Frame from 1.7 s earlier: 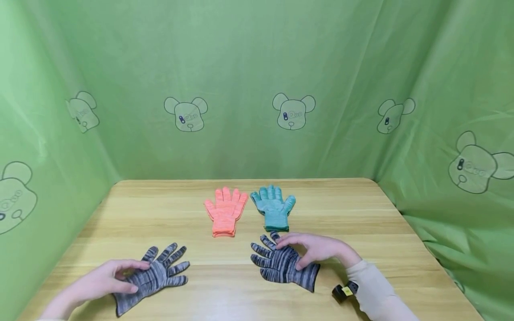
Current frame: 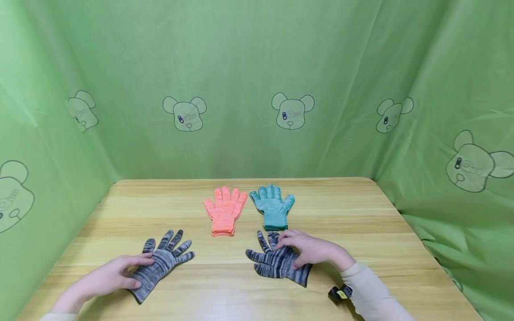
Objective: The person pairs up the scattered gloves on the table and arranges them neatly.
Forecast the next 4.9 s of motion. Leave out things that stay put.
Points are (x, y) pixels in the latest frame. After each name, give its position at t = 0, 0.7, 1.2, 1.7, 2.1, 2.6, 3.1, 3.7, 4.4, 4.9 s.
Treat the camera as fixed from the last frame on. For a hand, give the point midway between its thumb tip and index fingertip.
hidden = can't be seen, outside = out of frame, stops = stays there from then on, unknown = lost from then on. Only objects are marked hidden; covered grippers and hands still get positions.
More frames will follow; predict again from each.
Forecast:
gray and black striped glove: (158, 266) (163, 255) (167, 246) (169, 240) (171, 235) (173, 228) (174, 225) (175, 219) (176, 217) (177, 215)
left hand: (163, 272) (164, 267) (170, 258) (174, 253) (179, 247) (180, 240) (183, 234) (183, 227) (184, 224) (184, 223)
right hand: (296, 258) (296, 258) (297, 259) (298, 260) (299, 260) (299, 260) (299, 260) (298, 259) (301, 252) (301, 247)

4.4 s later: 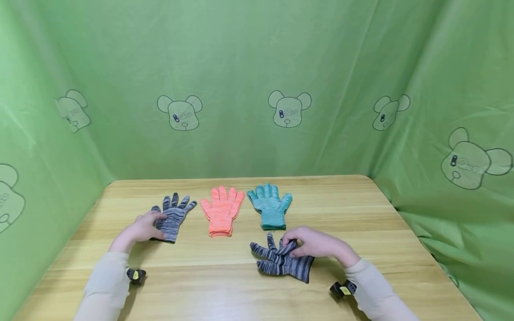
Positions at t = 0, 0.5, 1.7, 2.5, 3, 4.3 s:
gray and black striped glove: (284, 259) (283, 254) (274, 240) (267, 233) (259, 226) (237, 219)
right hand: (299, 251) (300, 246) (293, 234) (285, 226) (277, 221) (256, 213)

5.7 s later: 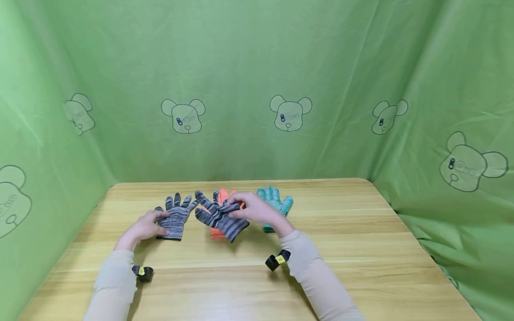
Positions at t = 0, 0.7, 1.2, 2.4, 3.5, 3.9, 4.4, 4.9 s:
gray and black striped glove: (221, 216) (213, 211) (210, 209) (203, 206) (198, 202) (196, 201) (192, 202) (188, 201)
left hand: (183, 222) (183, 222) (183, 221) (184, 220) (189, 208) (190, 204) stops
right hand: (240, 210) (233, 208) (230, 206) (224, 201) (219, 198) (217, 198) (213, 198) (210, 198)

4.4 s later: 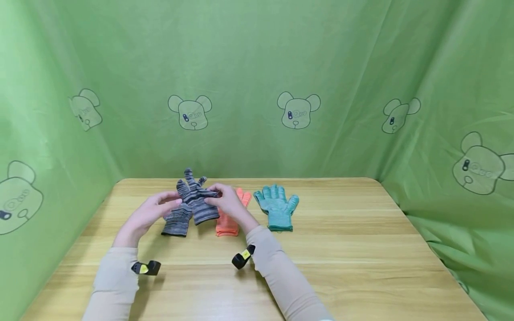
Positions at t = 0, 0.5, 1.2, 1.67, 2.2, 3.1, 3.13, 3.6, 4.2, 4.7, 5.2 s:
gray and black striped glove: (198, 199) (194, 198) (190, 199) (185, 198) (180, 200) (177, 200) (177, 200) (176, 202) (176, 203) stops
left hand: (194, 198) (195, 197) (194, 200) (189, 197) (184, 197) (179, 199) (179, 199) (178, 199) (178, 201) stops
right hand: (219, 196) (216, 196) (212, 197) (207, 199) (203, 200) stops

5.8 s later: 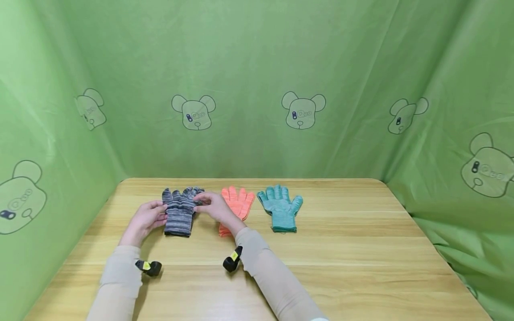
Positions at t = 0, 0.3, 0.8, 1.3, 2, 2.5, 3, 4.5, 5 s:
left hand: (183, 205) (182, 206) (180, 205) (181, 202) (180, 205) (178, 203) (179, 193) (200, 193) (196, 194)

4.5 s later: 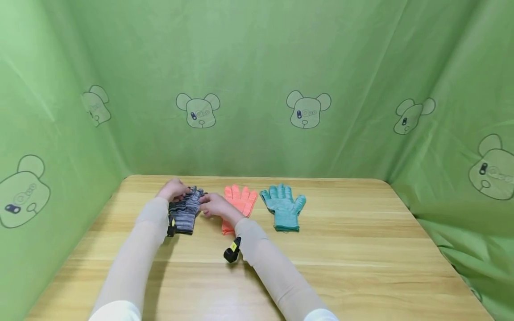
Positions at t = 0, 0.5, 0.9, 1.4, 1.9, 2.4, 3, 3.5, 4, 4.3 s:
left hand: (203, 191) (199, 192) (197, 194) (197, 193) (189, 193) (189, 197) (181, 198) (181, 205) stops
right hand: (212, 204) (211, 205) (208, 207) (208, 208) (207, 205) (205, 212) stops

